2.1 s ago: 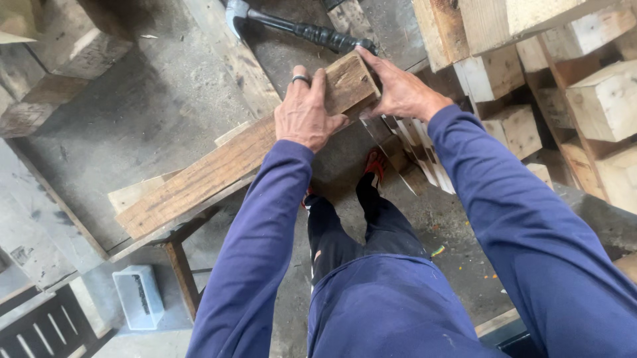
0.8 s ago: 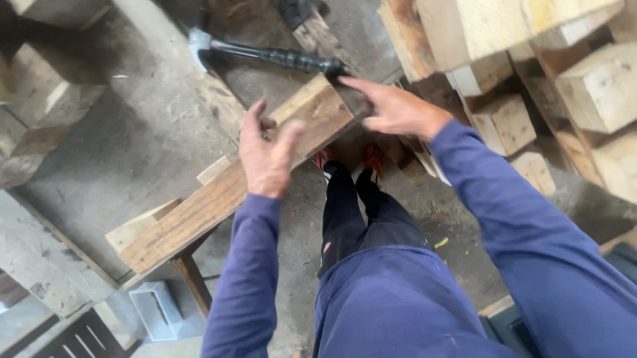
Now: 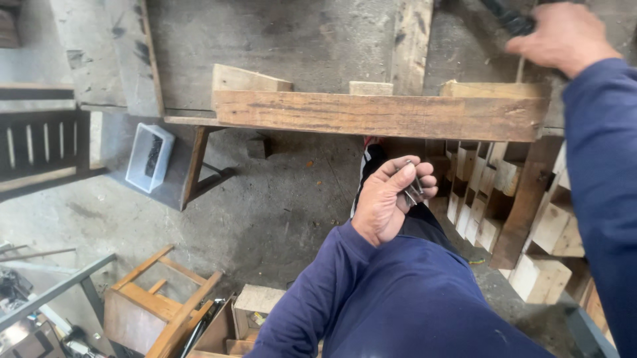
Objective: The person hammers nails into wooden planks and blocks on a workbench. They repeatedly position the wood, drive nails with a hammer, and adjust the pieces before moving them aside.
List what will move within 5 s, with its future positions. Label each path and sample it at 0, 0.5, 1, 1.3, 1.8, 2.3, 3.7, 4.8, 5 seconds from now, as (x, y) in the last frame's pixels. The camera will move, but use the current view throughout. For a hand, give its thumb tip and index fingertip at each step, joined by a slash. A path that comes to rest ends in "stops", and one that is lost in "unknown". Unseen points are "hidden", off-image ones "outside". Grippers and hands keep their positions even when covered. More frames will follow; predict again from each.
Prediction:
claw hammer with black grip: (503, 12) (589, 127) (554, 216) (517, 197) (534, 186) (521, 209) (540, 224) outside outside
handful of nails: (412, 191) (446, 185) (502, 113) (522, 102) (522, 99) (517, 120) (511, 125) (481, 62) (480, 55)
left hand: (410, 167)/(417, 161) (442, 164)/(443, 166) (518, 116)/(516, 113) (541, 104)/(546, 94) (586, 91)/(573, 80) (537, 126)/(541, 118) (520, 130)/(529, 123) (487, 56)/(494, 38) (479, 52)/(492, 29)
right hand: (507, 45)/(531, 30) (560, 172)/(550, 167) (515, 241)/(506, 237) (499, 219)/(493, 218) (512, 197)/(504, 205) (495, 226)/(485, 231) (510, 242)/(492, 245) outside (583, 267)/(611, 256)

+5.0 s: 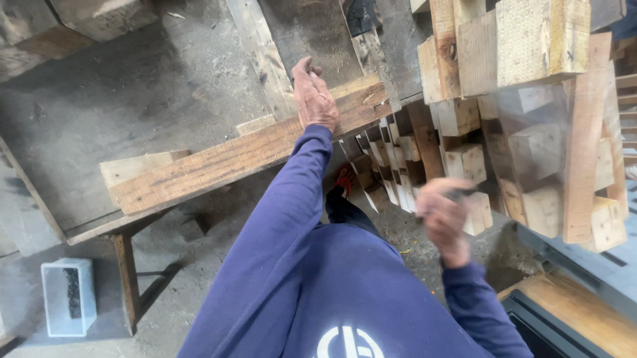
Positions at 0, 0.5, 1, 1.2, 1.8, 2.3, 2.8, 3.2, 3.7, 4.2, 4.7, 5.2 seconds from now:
claw hammer with black grip: (488, 184) (526, 223) (573, 271) (591, 289) (595, 264) (397, 159) (411, 158) (422, 192) (414, 201) (390, 164) (380, 171) (371, 161)
handful of nails: (313, 72) hidden hidden hidden hidden hidden (307, 74) (344, 93) (326, 106) (308, 118) (319, 107) (327, 110)
left hand: (311, 70)/(309, 52) (312, 67)/(309, 58) (314, 69)/(314, 56) (315, 67)/(314, 55) (322, 65)/(318, 45) (315, 67)/(302, 41) (310, 71)/(308, 68) (350, 92)/(345, 88) (371, 95)/(372, 90) (304, 98)/(305, 99) (333, 105)/(331, 98) (337, 107)/(339, 100)
right hand: (435, 185)/(449, 169) (635, 303)/(603, 270) outside (509, 242)/(492, 222) (525, 236)/(507, 209) (393, 177)/(391, 188) (412, 170)/(402, 181) (409, 212)/(399, 220) (403, 228)/(397, 236) (382, 184)/(380, 195) (376, 191)/(376, 201) (370, 189)/(372, 198)

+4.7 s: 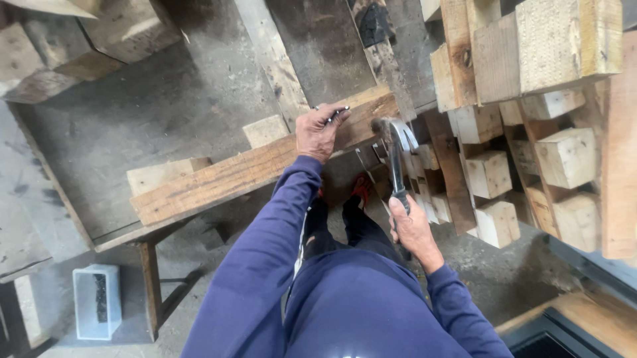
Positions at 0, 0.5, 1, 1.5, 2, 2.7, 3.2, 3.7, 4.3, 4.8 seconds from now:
long brown wooden plank: (267, 165) (267, 165) (267, 163) (265, 162) (265, 162) (264, 163) (261, 158) (270, 148) stops
claw hammer with black grip: (397, 179) (388, 168) (453, 162) (557, 222) (547, 215) (534, 205) (389, 149) (367, 11) (359, 27) (359, 27)
handful of nails: (333, 115) (341, 118) (302, 95) (305, 90) (306, 91) (303, 90) hidden hidden hidden hidden
pale wooden block: (266, 131) (266, 131) (266, 131) (266, 131) (266, 131) (266, 131) (266, 131) (266, 131) (243, 89) (235, 92)
left hand: (347, 113)/(345, 105) (351, 115)/(354, 107) (307, 86)/(306, 79) (307, 80)/(306, 74) (306, 79)/(304, 73) (303, 77)/(301, 69) (307, 68)/(305, 68) (226, 95)/(229, 102) (240, 95)/(238, 103) (159, 105)/(165, 110)
right hand: (393, 200)/(394, 210) (386, 198)/(388, 207) (418, 194)/(413, 187) (487, 199)/(466, 190) outside (447, 194)/(437, 191) (385, 171)/(385, 183) (389, 44)/(399, 30) (260, 82)/(255, 69) (233, 120)/(222, 107)

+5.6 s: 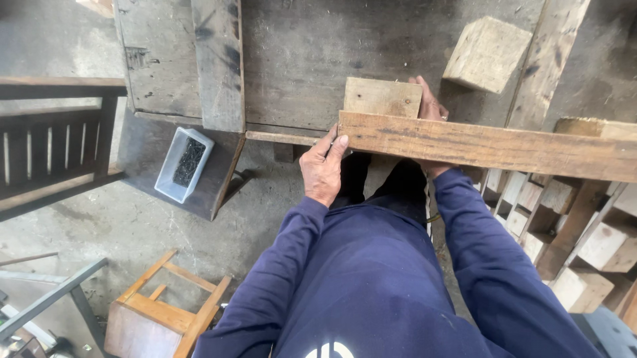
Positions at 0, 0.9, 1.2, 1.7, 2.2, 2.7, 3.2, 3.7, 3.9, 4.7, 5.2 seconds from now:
long brown wooden plank: (493, 147) (483, 137) (485, 139) (483, 139) (480, 137) (487, 143) (483, 142) (483, 141) (478, 139) (475, 132) (503, 147)
left hand: (345, 139)/(338, 124) (346, 130)/(339, 113) (348, 136)/(342, 119) (345, 134)/(337, 121) (348, 134)/(337, 120) (361, 155)/(357, 106) (359, 152)/(354, 117) (363, 156)/(356, 112) (342, 116)/(331, 95) (340, 141)/(342, 138) (339, 142)/(344, 139)
right hand: (390, 122)/(421, 80) (413, 109)/(403, 90) (425, 111)/(420, 85) (426, 119)/(411, 97) (412, 123)/(404, 99) (382, 149)/(403, 99) (421, 126)/(410, 99) (432, 115)/(411, 95) (402, 137)/(407, 97) (425, 117)/(414, 107) (380, 152)/(408, 102)

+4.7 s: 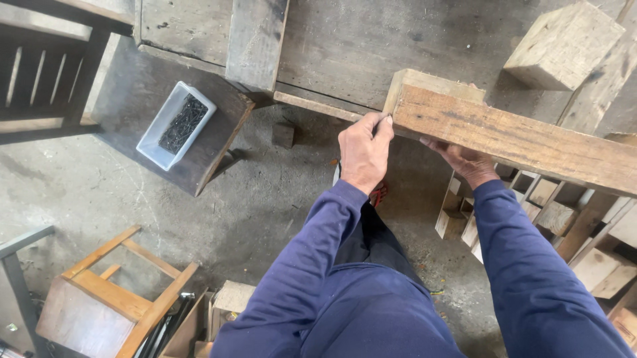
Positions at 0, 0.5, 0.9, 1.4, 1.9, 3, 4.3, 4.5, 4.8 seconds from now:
long brown wooden plank: (518, 139) (564, 155) (558, 154) (558, 151) (546, 152) (567, 158) stops
handful of nails: hidden hidden hidden hidden hidden hidden (464, 137) (459, 130) (451, 121)
left hand: (390, 120)/(389, 118) (385, 122)/(388, 121) (380, 120)/(378, 115) (379, 116)/(378, 114) (381, 124)/(380, 118) (370, 124)/(371, 118) (475, 95)/(477, 95) (438, 79)/(438, 82) (370, 84)/(371, 81)
right hand: (467, 115)/(451, 105) (416, 144)/(459, 94) (411, 143)/(457, 91) (409, 145)/(453, 93) (409, 147)/(452, 97) (427, 178)/(448, 137) unknown

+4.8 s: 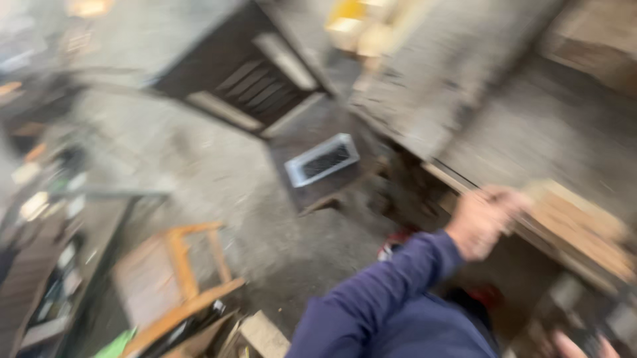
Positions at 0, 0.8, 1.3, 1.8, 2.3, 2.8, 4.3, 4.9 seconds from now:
claw hammer with black grip: hidden (589, 351) (602, 355) outside outside (588, 353) outside (589, 344)
handful of nails: (594, 260) (573, 235) (585, 245) (583, 246) (577, 238) (512, 196) (519, 208) hidden
left hand: (528, 201)/(527, 199) (597, 248)/(599, 241) (598, 255)/(602, 247) (597, 255)/(604, 248) (592, 247)/(607, 238) (531, 207)/(524, 199) (531, 219)/(520, 205) (551, 204)/(524, 181)

